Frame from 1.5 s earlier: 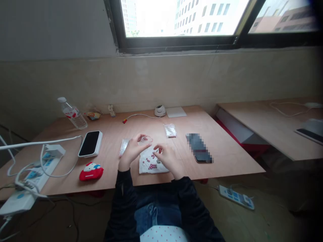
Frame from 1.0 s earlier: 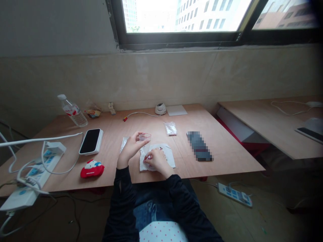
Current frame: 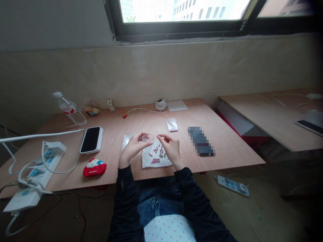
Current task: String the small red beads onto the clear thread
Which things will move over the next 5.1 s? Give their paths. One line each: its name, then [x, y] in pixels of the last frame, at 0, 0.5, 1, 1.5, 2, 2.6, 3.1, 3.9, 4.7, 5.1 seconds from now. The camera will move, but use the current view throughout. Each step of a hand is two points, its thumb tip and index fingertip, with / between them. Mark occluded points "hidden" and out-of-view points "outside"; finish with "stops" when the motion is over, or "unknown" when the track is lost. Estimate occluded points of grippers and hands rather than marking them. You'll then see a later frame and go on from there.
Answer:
left hand: [154, 143]/[151, 137] [153, 145]/[151, 139] [152, 145]/[150, 139] [152, 143]/[150, 138] [152, 146]/[149, 140] [152, 147]/[150, 140] [152, 148]/[150, 140] stops
right hand: [159, 137]/[158, 137] [158, 137]/[157, 137] [151, 155]/[151, 155] [150, 155]/[149, 153] [151, 154]/[150, 155] [151, 155]/[150, 158] [156, 142]/[155, 142] [154, 160]/[154, 158] [153, 150]/[153, 152] [150, 157]/[149, 158]

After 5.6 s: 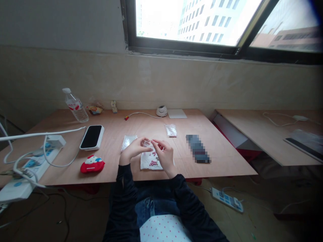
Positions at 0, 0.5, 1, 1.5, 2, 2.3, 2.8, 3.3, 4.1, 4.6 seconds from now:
left hand: [154, 150]/[152, 144] [152, 150]/[151, 144] [153, 150]/[151, 143] [154, 151]/[152, 143] [153, 149]/[152, 142] [153, 149]/[151, 143] [150, 147]/[149, 141] [151, 148]/[150, 142] [151, 148]/[150, 142] [152, 142]/[149, 138]
right hand: [155, 142]/[153, 141] [150, 156]/[150, 155] [151, 155]/[151, 156] [158, 141]/[158, 142] [157, 142]/[156, 143] [156, 145]/[155, 147] [157, 149]/[156, 148] [158, 150]/[158, 149] [158, 142]/[157, 143] [151, 147]/[155, 135]

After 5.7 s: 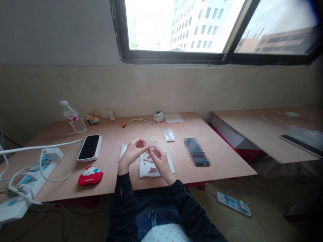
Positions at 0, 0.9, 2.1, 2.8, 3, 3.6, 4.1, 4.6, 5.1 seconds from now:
small clear zip bag: [151, 147] [151, 148] [153, 154] [153, 154] [153, 156] [152, 153] stops
left hand: [152, 146]/[147, 145] [148, 141]/[144, 151] [155, 147]/[151, 156] [155, 146]/[152, 155] [155, 146]/[152, 154] [155, 145]/[155, 145] [154, 145]/[152, 147] [155, 145]/[154, 146] [152, 144]/[154, 147]
right hand: [150, 151]/[148, 146] [152, 149]/[148, 153] [156, 147]/[156, 154] [155, 148]/[153, 154] [156, 146]/[154, 148] [158, 146]/[157, 145] stops

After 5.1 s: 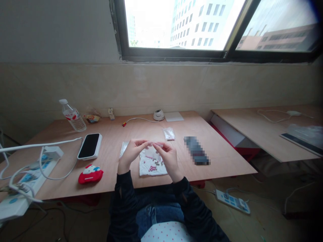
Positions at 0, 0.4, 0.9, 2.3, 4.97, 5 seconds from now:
small clear zip bag: [151, 151] [153, 152] [151, 152] [151, 153] [166, 131] [166, 132]
left hand: [152, 142]/[154, 146] [154, 142]/[156, 146] [154, 144]/[156, 145] [154, 144]/[156, 145] [128, 152]/[123, 148] [128, 152]/[123, 148]
right hand: [155, 145]/[154, 143] [156, 144]/[156, 144] [154, 146]/[153, 145] [154, 146]/[164, 157] [165, 134]/[169, 126] [164, 134]/[168, 126]

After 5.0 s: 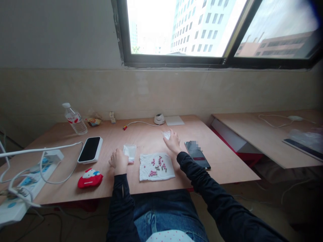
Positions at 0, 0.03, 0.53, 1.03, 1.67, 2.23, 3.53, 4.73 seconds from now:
small clear zip bag: [130, 153] [130, 153] [130, 151] [135, 143] [147, 140] [148, 156] [150, 157] [152, 155]
left hand: [128, 156]/[124, 152] [128, 156]/[124, 152] [126, 155]/[125, 155] [139, 145]/[135, 146] [147, 145]/[143, 148] [151, 153]/[148, 160] [152, 155]/[153, 163] [154, 158]/[155, 162]
right hand: [166, 138]/[170, 130] [165, 138]/[169, 130] [144, 155]/[144, 148] [142, 151]/[139, 153] [151, 147]/[148, 151] [150, 152]/[149, 161] [152, 153]/[154, 161] [152, 152]/[154, 161]

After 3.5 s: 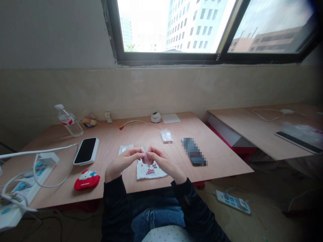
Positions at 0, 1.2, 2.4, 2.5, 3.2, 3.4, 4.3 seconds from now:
small clear zip bag: [145, 156] [148, 154] [145, 145] [146, 145] [146, 151] [146, 152] [143, 151]
left hand: [147, 154]/[148, 162] [149, 157]/[150, 161] [148, 149]/[147, 155] [149, 150]/[149, 155] [145, 158]/[151, 147] [148, 160]/[152, 146] [149, 153]/[147, 147]
right hand: [147, 152]/[149, 160] [147, 151]/[150, 160] [149, 152]/[148, 150] [150, 152]/[148, 150] [147, 156]/[149, 149] [147, 156]/[149, 149] [155, 149]/[153, 147]

